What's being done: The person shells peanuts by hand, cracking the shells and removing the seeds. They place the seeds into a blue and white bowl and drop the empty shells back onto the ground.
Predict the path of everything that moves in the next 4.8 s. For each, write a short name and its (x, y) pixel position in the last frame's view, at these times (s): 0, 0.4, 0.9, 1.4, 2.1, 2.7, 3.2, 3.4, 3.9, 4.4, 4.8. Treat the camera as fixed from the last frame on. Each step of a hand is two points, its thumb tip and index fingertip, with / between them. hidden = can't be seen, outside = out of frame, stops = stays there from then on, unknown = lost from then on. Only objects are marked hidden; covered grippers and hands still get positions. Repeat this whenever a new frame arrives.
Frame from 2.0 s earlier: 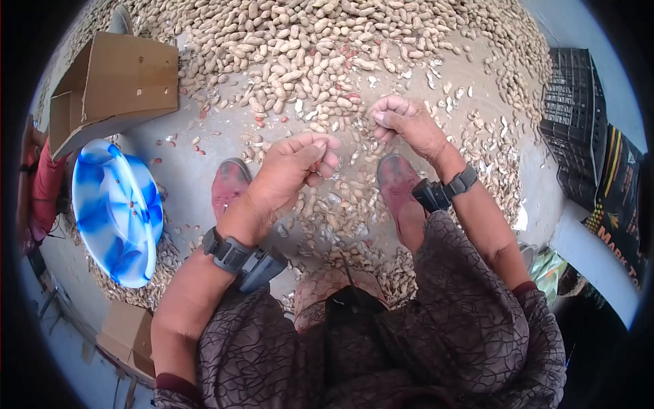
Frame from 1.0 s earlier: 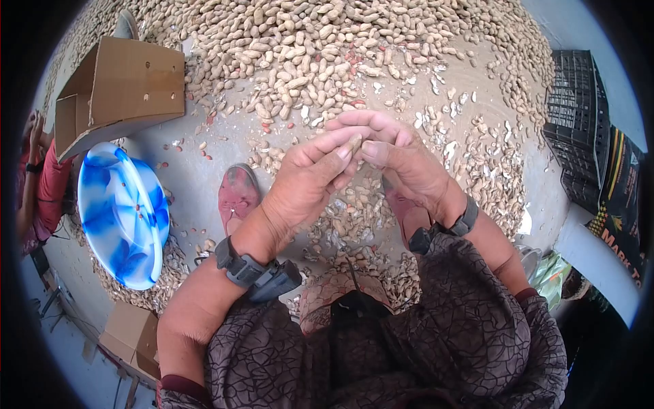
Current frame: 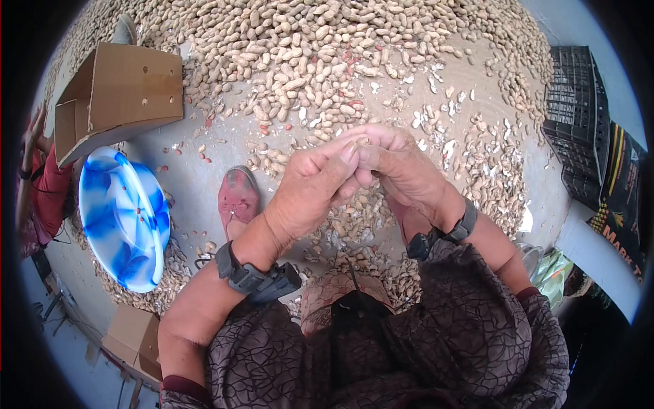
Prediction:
peanut pod: (355, 146) (346, 144) (342, 142) (340, 149) hidden hidden hidden hidden hidden hidden hidden
peanut pod: hidden hidden hidden hidden hidden (399, 122) (360, 157) (363, 160) (366, 159) (364, 153) (350, 148)
left hand: (351, 147)/(376, 144) (348, 145)/(361, 134) (339, 138)/(354, 132) (330, 141)/(345, 147) (340, 178)/(349, 181) (330, 170)/(342, 175) (353, 162)/(364, 163) (353, 163)/(365, 162) (361, 170)/(374, 155) (367, 168)/(385, 170) (349, 152)/(360, 139)
right hand: (359, 148)/(337, 151) (352, 148)/(339, 153) (356, 138)/(346, 149) (345, 163)/(351, 160) (399, 151)/(407, 152) (398, 129)/(402, 124) (366, 160)/(353, 157) (366, 162)/(352, 145) (358, 168)/(340, 160) (362, 151)/(346, 156) (361, 147)/(352, 152)

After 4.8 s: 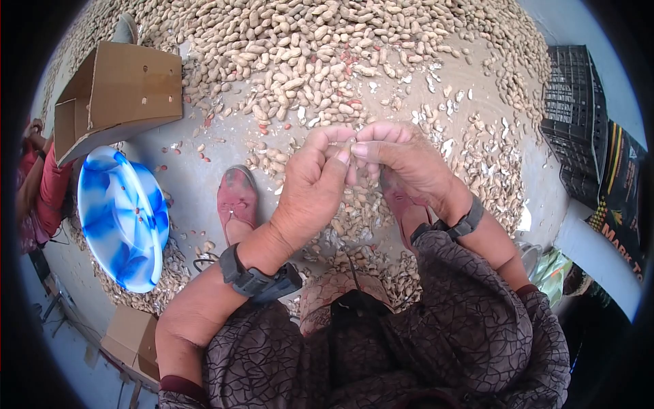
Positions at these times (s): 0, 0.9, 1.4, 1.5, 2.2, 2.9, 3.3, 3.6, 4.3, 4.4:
peanut pod: hidden hidden hidden hidden hidden (469, 184) (597, 330) hidden hidden outside
left hand: (348, 150)/(359, 137) (331, 150)/(347, 143) (316, 146)/(328, 140) (316, 144)/(328, 138) (316, 159)/(331, 162) (102, 198)/(113, 197) unknown
right hand: (360, 145)/(351, 150) (362, 154)/(356, 160) (411, 140)/(414, 145) (438, 129)/(446, 132) (388, 154)/(386, 149) (474, 175)/(472, 178) (607, 338)/(612, 312) unknown

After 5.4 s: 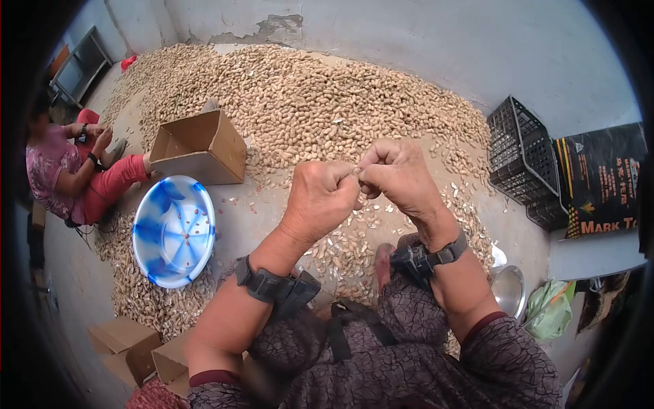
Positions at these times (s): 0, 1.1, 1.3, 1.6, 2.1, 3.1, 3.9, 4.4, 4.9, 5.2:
peanut pod: (358, 171) hidden hidden hidden (334, 162) hidden (346, 181) (340, 170) (336, 168) (345, 172)
left hand: (350, 178)/(353, 191) (336, 188)/(353, 163) (334, 177)/(347, 159) (329, 158)/(350, 146) (328, 159)/(339, 148) (339, 179)/(344, 177) (331, 168)/(348, 163) (328, 163)/(349, 180) (327, 163)/(344, 187) (340, 173)/(345, 192)
right hand: (367, 171)/(366, 176) (329, 175)/(322, 171) (328, 166)/(321, 165) (333, 152)/(322, 159) (345, 156)/(342, 166) (349, 180)/(348, 191) (356, 175)/(353, 185) (351, 160)/(353, 171) (345, 166)/(350, 177) (349, 161)/(352, 177)

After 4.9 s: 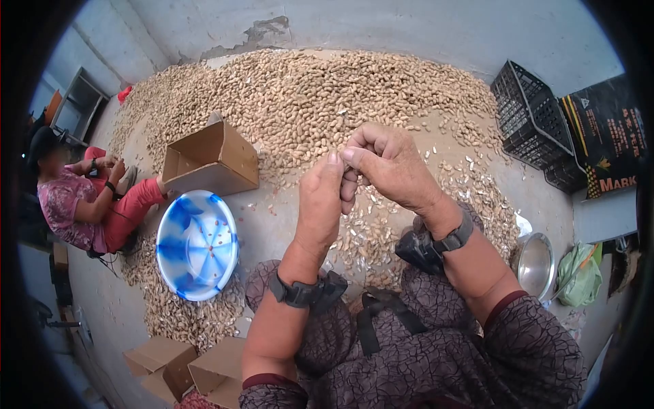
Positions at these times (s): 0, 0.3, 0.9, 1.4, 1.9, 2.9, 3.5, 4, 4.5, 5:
peanut pod: (341, 155) (351, 158) (359, 159) (373, 166) (340, 166) (345, 163) (343, 154) (343, 185) (335, 192) (359, 189)
left hand: (332, 153)/(352, 174) (346, 160)/(354, 179) (353, 165)/(365, 175) (317, 158)/(338, 155) (330, 170)/(341, 157) (338, 161)/(345, 150) (341, 169)/(344, 168) (325, 166)/(338, 165) (322, 164)/(339, 172) (349, 176)/(358, 181)
right hand: (350, 153)/(357, 163) (352, 146)/(359, 162) (360, 141)/(365, 161) (369, 140)/(370, 161) (354, 169)/(354, 175) (353, 161)/(349, 173) (347, 178)/(345, 187) (341, 172)/(343, 180) (338, 183)/(344, 193) (360, 173)/(362, 180)

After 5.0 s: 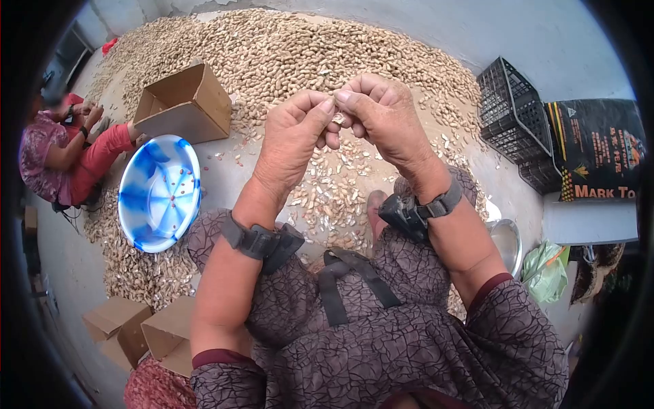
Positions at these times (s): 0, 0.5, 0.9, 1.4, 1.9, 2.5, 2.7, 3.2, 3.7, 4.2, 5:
peanut pod: (337, 115) (349, 135) (334, 156) (341, 181) (424, 114) (316, 69) (299, 92) (293, 131) hidden hidden hidden
left hand: (329, 100)/(337, 108) (340, 128)/(358, 119) (330, 142)/(358, 124) (338, 190)/(379, 147) (436, 102)/(450, 103) (312, 64)/(328, 63) (297, 89)/(310, 86) (287, 126)/(300, 125) (264, 146)/(272, 141) (256, 145)/(263, 144) (289, 143)/(296, 145)
right hand: (341, 95)/(342, 106) (352, 124)/(348, 131) (346, 156)/(337, 150) (354, 199)/(330, 172) (439, 100)/(408, 68) (320, 78)/(305, 62) (305, 97)/(293, 88) (297, 133)/(290, 129) (317, 169)/(311, 164) (306, 183)/(300, 177) (294, 140)/(291, 138)

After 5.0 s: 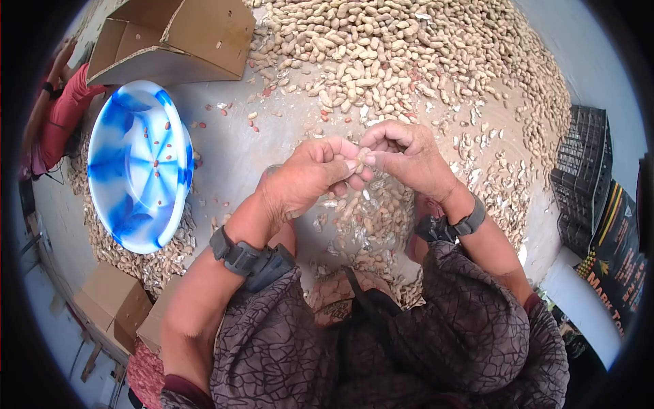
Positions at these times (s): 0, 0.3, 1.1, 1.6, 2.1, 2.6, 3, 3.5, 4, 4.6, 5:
peanut pod: (363, 157) (384, 148) (410, 150) (400, 140) (395, 153) (397, 154) (399, 152) (397, 155) (403, 162) (402, 160) hidden
left hand: (358, 161)/(369, 160) (385, 156)/(398, 145) (416, 157)/(429, 144) (402, 147)/(406, 121) (392, 161)/(397, 139) (391, 149)/(392, 152) (391, 145)/(397, 142) (396, 163)/(394, 151) (393, 163)/(391, 167) (393, 149)/(394, 154) (317, 135)/(316, 140)
right hand: (370, 158)/(363, 146) (390, 157)/(372, 135) (412, 147)/(388, 150) (407, 148)/(392, 149) (399, 163)/(403, 169) (401, 159)/(394, 166) (403, 163)/(397, 156) (401, 167)/(404, 160) (409, 170)/(404, 172) (415, 159)/(403, 159) (389, 176)/(396, 183)

